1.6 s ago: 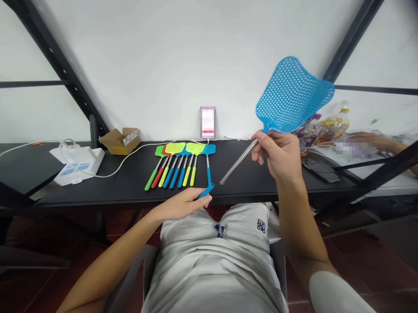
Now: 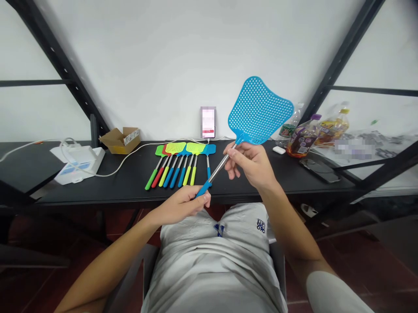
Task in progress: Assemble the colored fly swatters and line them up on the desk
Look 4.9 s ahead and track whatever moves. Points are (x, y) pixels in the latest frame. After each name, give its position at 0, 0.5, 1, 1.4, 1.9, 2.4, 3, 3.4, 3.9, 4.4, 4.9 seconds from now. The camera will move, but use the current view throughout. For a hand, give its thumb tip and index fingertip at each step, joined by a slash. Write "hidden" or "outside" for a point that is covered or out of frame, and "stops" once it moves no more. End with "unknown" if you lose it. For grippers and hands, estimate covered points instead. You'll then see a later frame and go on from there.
blue fly swatter head: (259, 111) (239, 111) (229, 109) (225, 117) (220, 150) (216, 150) (215, 150) (215, 150) (208, 150) stops
blue handle grip: (203, 190) (199, 189) (201, 185) (214, 179) (223, 178) (219, 181) (215, 179) (215, 179) (212, 182) (205, 183) (203, 182)
metal rod of blue swatter: (221, 163) (214, 161) (211, 153) (220, 147) (221, 160) (217, 162) (215, 161) (215, 161) (209, 163) (206, 164) (205, 163)
bunch of colored fly swatters: (179, 163) (179, 163) (179, 163) (179, 163) (179, 163) (179, 163) (179, 163) (179, 163) (181, 163) (186, 164) (188, 164)
left hand: (211, 196)/(206, 208) (209, 193)/(205, 206) (210, 194)/(205, 201) (210, 197)/(206, 201) (208, 197)/(205, 204) (209, 200)/(207, 207) (172, 166)/(166, 162) (174, 170)/(164, 165) (175, 171)/(167, 167) (181, 172)/(175, 167) (187, 174)/(180, 169)
right hand: (228, 150)/(226, 155) (209, 164)/(208, 168) (199, 171)/(205, 175) (212, 156)/(222, 166) (220, 162)/(225, 172) (217, 166)/(220, 171) (214, 167)/(217, 167) (214, 168)/(216, 168) (209, 170)/(211, 168) (208, 171)/(207, 167) (207, 172)/(206, 167)

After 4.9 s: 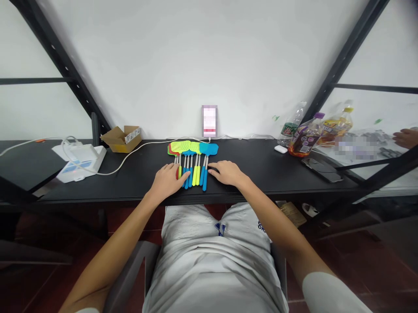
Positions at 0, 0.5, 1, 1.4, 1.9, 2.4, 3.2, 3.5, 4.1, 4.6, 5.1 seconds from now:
blue fly swatter head: (209, 149) (206, 150) (201, 150) (180, 152) (149, 152) (143, 155) (150, 155) (150, 151) (158, 139) (156, 143) (179, 124)
blue handle grip: (205, 181) (214, 184) (219, 188) hidden hidden hidden hidden hidden hidden hidden (237, 135)
bunch of colored fly swatters: (190, 163) (192, 165) (191, 166) (188, 169) (171, 165) (168, 161) (172, 158) (172, 154) (176, 145) (180, 140) (186, 139)
left hand: (188, 172)/(181, 167) (196, 178)/(185, 178) (200, 183)/(186, 184) (199, 181)/(185, 183) (182, 166)/(174, 167) (183, 164)/(182, 167) (188, 173)/(185, 169) (190, 172)/(187, 164) (199, 160)/(188, 154) (190, 148)/(186, 151) (197, 149)/(202, 137)
right hand: (209, 170)/(208, 166) (206, 167)/(214, 173) (204, 174)/(212, 173) (194, 180)/(202, 172) (180, 181)/(182, 163) (182, 176)/(183, 164) (182, 165)/(187, 155) (180, 160)/(186, 151) (185, 148)/(188, 144) (190, 143)/(189, 140) (216, 142)/(215, 141)

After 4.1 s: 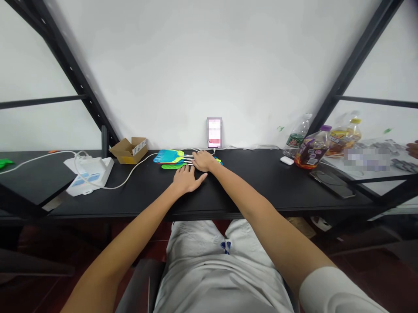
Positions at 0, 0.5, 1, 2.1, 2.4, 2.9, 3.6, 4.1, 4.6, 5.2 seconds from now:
blue fly swatter head: (167, 156) (166, 162) (190, 148) (198, 166) (204, 174) stops
blue handle grip: hidden hidden (244, 150) (266, 165) (246, 160) (239, 159) (226, 167) stops
metal rod of blue swatter: hidden hidden hidden (231, 165) (224, 174) (250, 155) (236, 160) (239, 163) (240, 156) (234, 158)
bunch of colored fly swatters: (184, 159) (187, 155) (193, 157) stops
left hand: (206, 175)/(194, 168) (197, 162)/(192, 165) (204, 164)/(209, 152) (215, 176)/(212, 175) (217, 176)/(215, 174) (235, 169)/(234, 157) (231, 168)/(229, 169) (235, 169)/(230, 176) (234, 169)/(229, 171) (230, 170)/(227, 175)
right hand: (192, 161)/(194, 157) (197, 157)/(196, 153) (223, 156)/(222, 155) (230, 167)/(234, 168) (222, 171)/(227, 176) (263, 141)/(258, 153) (244, 146)/(245, 156) (255, 142)/(258, 153) (238, 152)/(238, 152) (236, 148)/(232, 157)

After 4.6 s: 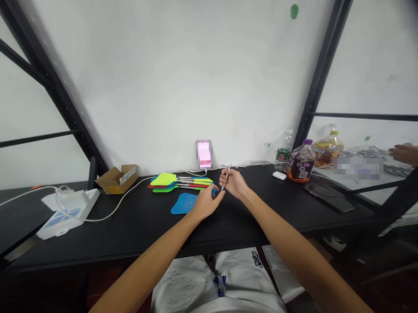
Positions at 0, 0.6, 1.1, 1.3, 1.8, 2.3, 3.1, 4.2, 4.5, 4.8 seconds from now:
blue fly swatter head: (184, 203) (184, 203) (184, 203) (184, 203) (184, 203) (184, 203) (184, 203) (186, 201) (189, 181) (210, 165)
blue handle grip: (214, 192) (214, 193) (212, 190) (208, 184) (207, 185) (206, 187) (206, 187) hidden hidden hidden
metal rod of blue swatter: (227, 177) (222, 179) (224, 184) (231, 180) (232, 169) (227, 171) (220, 175) (186, 169) (181, 174) (190, 174)
left hand: (223, 192)/(219, 194) (219, 193)/(217, 198) (218, 189)/(216, 194) (209, 184)/(211, 184) (209, 186)/(212, 182) (209, 187)/(214, 184) (209, 186)/(211, 185) (179, 177)/(179, 176) (179, 179)/(180, 177) (184, 180)/(185, 180)
right hand: (225, 173)/(225, 173) (222, 169)/(221, 178) (219, 171)/(223, 183) (224, 169)/(226, 180) (230, 164)/(228, 174) (228, 163)/(224, 172) (211, 177)/(214, 188) (194, 210)/(197, 194) (200, 184)/(203, 187) (212, 167)/(212, 173)

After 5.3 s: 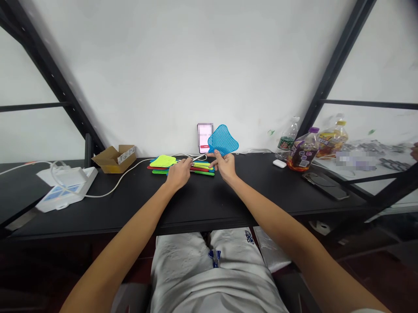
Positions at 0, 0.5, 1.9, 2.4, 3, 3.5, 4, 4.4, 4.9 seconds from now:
blue fly swatter head: (223, 141) (224, 142) (238, 136) (239, 160) (238, 160) (244, 160) (239, 158) (252, 161) (252, 161)
blue handle grip: hidden hidden (245, 176) (256, 189) (256, 187) (259, 187) (258, 189) hidden hidden
metal rod of blue swatter: (198, 157) (199, 157) (241, 157) (247, 174) (247, 174) (252, 174) hidden hidden hidden
yellow-green fly swatter head: (163, 161) (163, 161) (163, 161) (163, 161) (160, 162) (176, 145) (194, 129) (238, 142) (253, 140)
yellow-green handle grip: hidden hidden hidden hidden hidden (206, 167) (210, 176) (214, 171) (219, 165)
metal rod of yellow-green swatter: hidden hidden hidden hidden (182, 163) (191, 158) (201, 151) (223, 159) (228, 158)
left hand: (191, 164)/(191, 164) (191, 164)/(192, 166) (209, 175)/(209, 165) (202, 174)/(207, 166) (198, 172)/(206, 172) (205, 172)/(210, 175) (211, 173)/(211, 178) (216, 178)/(223, 178) (211, 175)/(225, 172)
right hand: (214, 149)/(211, 159) (215, 149)/(212, 159) (237, 149)/(239, 160) (239, 170)/(248, 172) (237, 170)/(246, 168) (243, 170)/(252, 165) (236, 162)/(242, 160) (227, 152)/(229, 159) (233, 148)/(227, 153)

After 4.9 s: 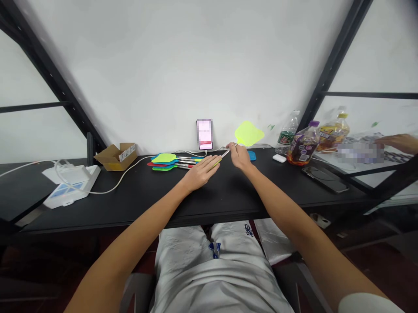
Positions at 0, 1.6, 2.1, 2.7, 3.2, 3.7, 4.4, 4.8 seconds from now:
yellow-green fly swatter head: (248, 134) (203, 158) (202, 162) (201, 159) (196, 162) (201, 166) (203, 167) (206, 166)
yellow-green handle grip: (217, 160) hidden (184, 157) (184, 157) (181, 156) (187, 160) (191, 159) (199, 164)
metal rod of yellow-green swatter: (226, 153) (222, 159) (218, 161) (219, 161) (225, 158) (223, 159) (224, 159) (229, 145)
right hand: (231, 143)/(226, 149) (220, 160)/(221, 162) (217, 161)/(218, 164) (216, 161)/(218, 163) (218, 157)/(226, 163) (218, 159)/(225, 164) (219, 158)/(224, 163) (226, 145)/(223, 144)

